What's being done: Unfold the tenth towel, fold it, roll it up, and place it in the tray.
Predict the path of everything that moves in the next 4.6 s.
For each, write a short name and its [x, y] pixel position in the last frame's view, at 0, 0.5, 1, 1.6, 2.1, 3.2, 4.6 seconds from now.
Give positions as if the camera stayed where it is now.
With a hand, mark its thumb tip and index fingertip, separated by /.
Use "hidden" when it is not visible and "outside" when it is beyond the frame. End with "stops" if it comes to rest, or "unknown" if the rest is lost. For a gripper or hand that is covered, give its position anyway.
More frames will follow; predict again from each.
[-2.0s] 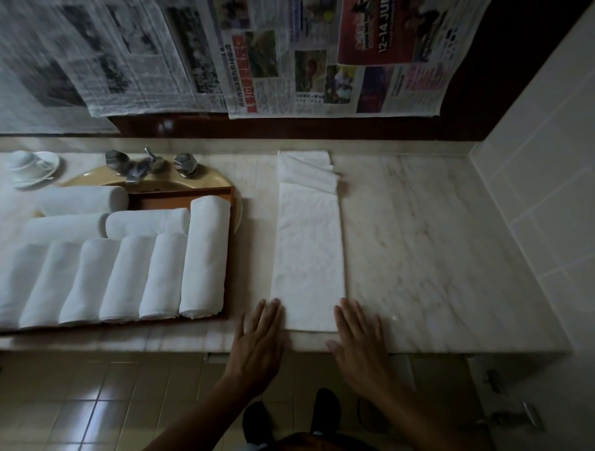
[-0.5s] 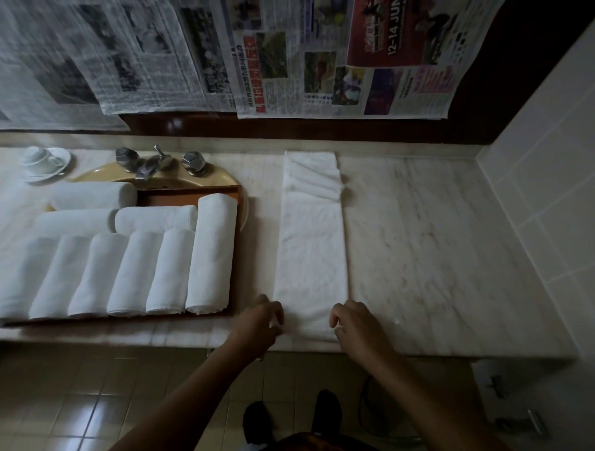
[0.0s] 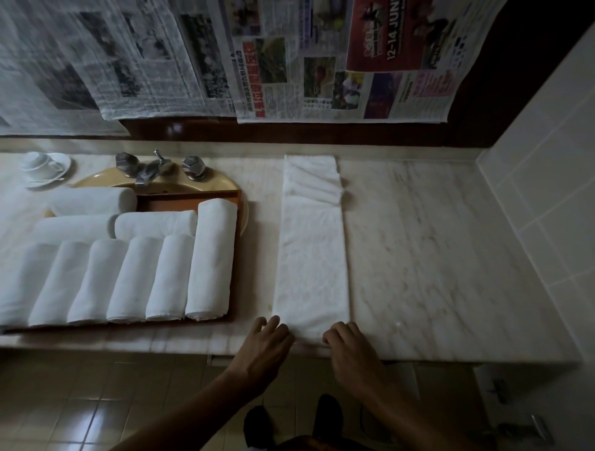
left hand: [272, 367]/[285, 352] [275, 340]/[284, 342] [278, 328]/[282, 327] [279, 354]/[291, 339] [282, 350]/[293, 341] [290, 325]/[282, 321] [297, 312]/[297, 298]
right hand: [340, 355]/[327, 349] [335, 351]/[329, 347] [334, 330]/[328, 325] [335, 345]/[325, 335] [333, 343]/[321, 326] [323, 343]/[313, 326] [331, 361]/[319, 323]

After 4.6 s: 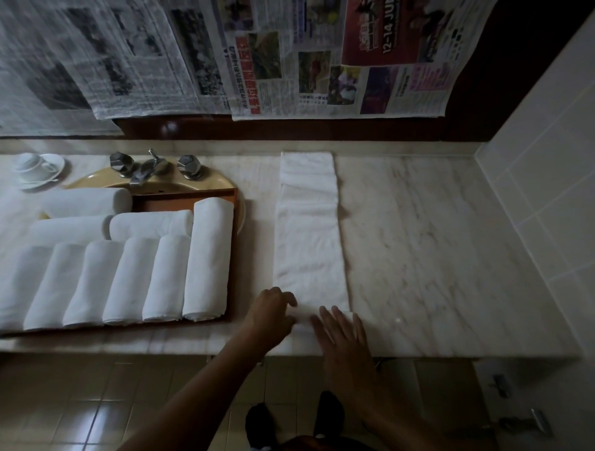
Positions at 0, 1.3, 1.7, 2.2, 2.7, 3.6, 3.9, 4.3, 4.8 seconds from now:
white hand towel: [309, 242] [311, 246] [312, 245] [311, 250] [310, 257] [308, 266] [307, 269] [306, 265] [306, 259]
left hand: [295, 311]/[295, 297] [290, 326]/[295, 314] [283, 378]/[303, 322] [289, 335]/[297, 304] [292, 332]/[293, 317] [299, 347]/[302, 313] [297, 344]/[300, 328] [291, 321]/[293, 320] [295, 339]/[293, 301]
right hand: [330, 360]/[318, 321] [334, 362]/[321, 317] [336, 374]/[319, 324] [336, 360]/[324, 320] [336, 348]/[322, 325] [329, 350]/[318, 321] [320, 342]/[317, 314] [329, 348]/[315, 328] [325, 338]/[313, 301]

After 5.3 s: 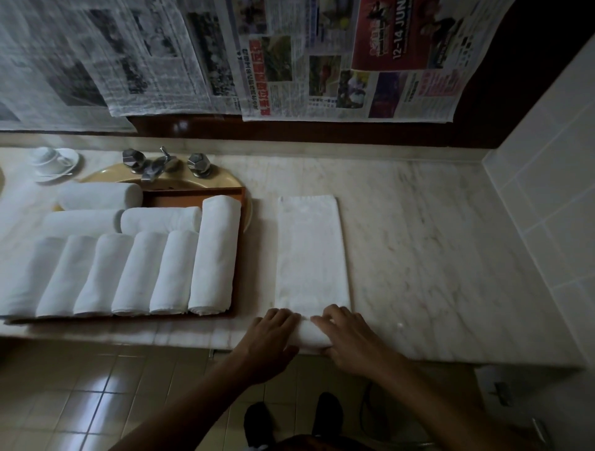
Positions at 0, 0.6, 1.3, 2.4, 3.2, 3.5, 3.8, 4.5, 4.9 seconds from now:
white hand towel: [311, 275] [312, 276] [312, 267] [312, 282] [314, 307] [314, 301] [314, 297] [313, 297] [317, 317]
left hand: [301, 348]/[301, 314] [299, 331]/[295, 320] [297, 320]/[302, 283] [304, 341]/[300, 304] [311, 362]/[299, 320] [309, 333]/[298, 313] [303, 311]/[292, 298] [301, 327]/[302, 289] [302, 343]/[304, 304]
right hand: [323, 346]/[312, 314] [325, 353]/[323, 321] [323, 322]/[317, 282] [337, 359]/[323, 311] [322, 359]/[317, 321] [323, 342]/[318, 301] [328, 367]/[315, 316] [320, 330]/[312, 288] [357, 317]/[367, 313]

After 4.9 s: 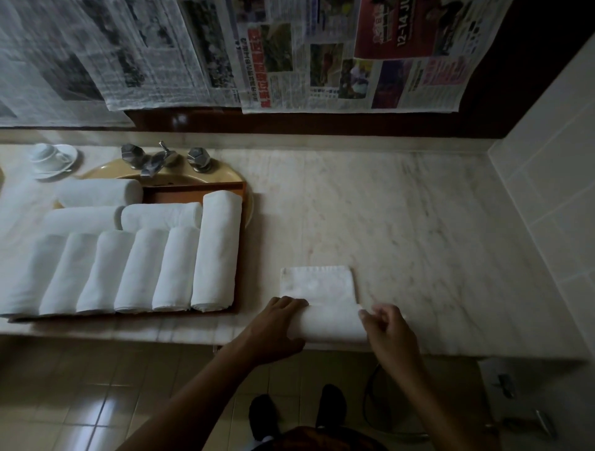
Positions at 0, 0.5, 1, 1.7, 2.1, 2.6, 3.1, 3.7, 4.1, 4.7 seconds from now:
white hand towel: [321, 312] [321, 312] [318, 310] [319, 305] [314, 293] [309, 284] [283, 299] [145, 283] [141, 202] [170, 193]
left hand: [306, 339]/[307, 299] [312, 341]/[305, 296] [311, 342]/[306, 297] [302, 305]/[292, 300] [294, 278]/[282, 286] [292, 267]/[287, 277] [253, 285]/[252, 274] [111, 268]/[127, 252] [93, 263]/[88, 248] [112, 283]/[99, 257]
right hand: [361, 312]/[371, 308] [348, 312]/[356, 321] [335, 350]/[330, 301] [332, 312]/[334, 292] [324, 335]/[312, 289] [329, 299]/[311, 262] [291, 277]/[293, 258] [125, 325]/[155, 265] [131, 227]/[155, 190] [164, 194]/[173, 183]

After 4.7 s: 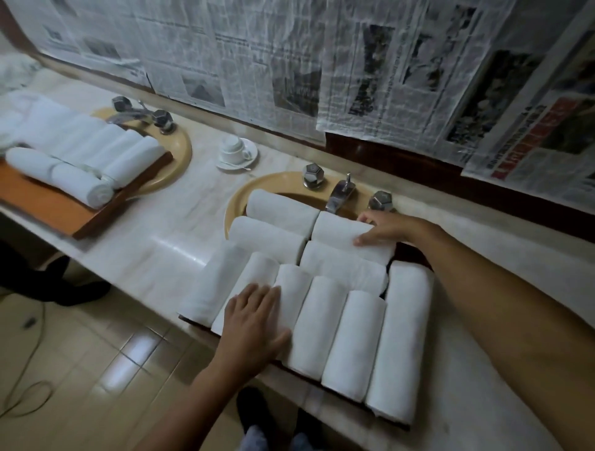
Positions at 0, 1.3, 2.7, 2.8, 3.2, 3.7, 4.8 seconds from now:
white hand towel: [351, 238] [356, 238] outside outside outside outside outside
brown wooden tray of rolled towels: [311, 294] [308, 287] outside outside outside outside outside
left hand: [288, 332]/[277, 291] [210, 260]/[215, 278] [585, 433]/[547, 417] outside outside outside outside
right hand: [352, 242]/[357, 227] [420, 347]/[417, 361] outside outside unknown

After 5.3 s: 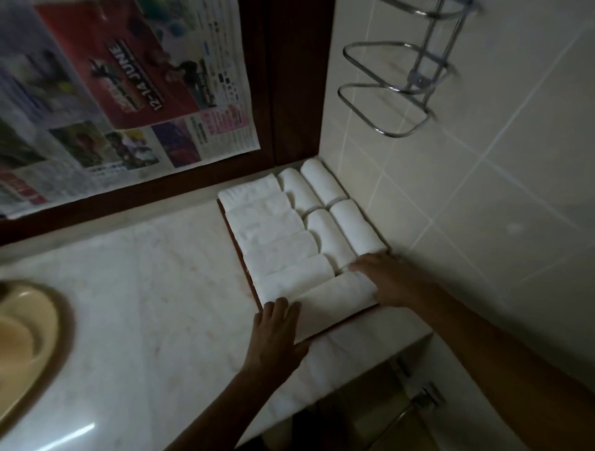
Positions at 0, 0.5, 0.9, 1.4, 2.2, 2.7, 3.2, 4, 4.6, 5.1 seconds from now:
left hand: [312, 347]/[299, 307] [292, 358]/[287, 317] [284, 308]/[271, 286] [274, 301]/[265, 277] [274, 301]/[265, 279] [256, 254]/[241, 236] [261, 254]/[250, 240] [261, 256]/[251, 242] [219, 270]/[213, 263] [204, 284]/[203, 276]
right hand: [375, 292]/[347, 266] [374, 297]/[347, 269] [359, 259]/[349, 241] [327, 260]/[327, 234] [348, 243]/[348, 216] [320, 193]/[318, 174] [323, 198]/[323, 182] [295, 200]/[298, 185] [315, 222]/[318, 209] [323, 259]/[327, 234]

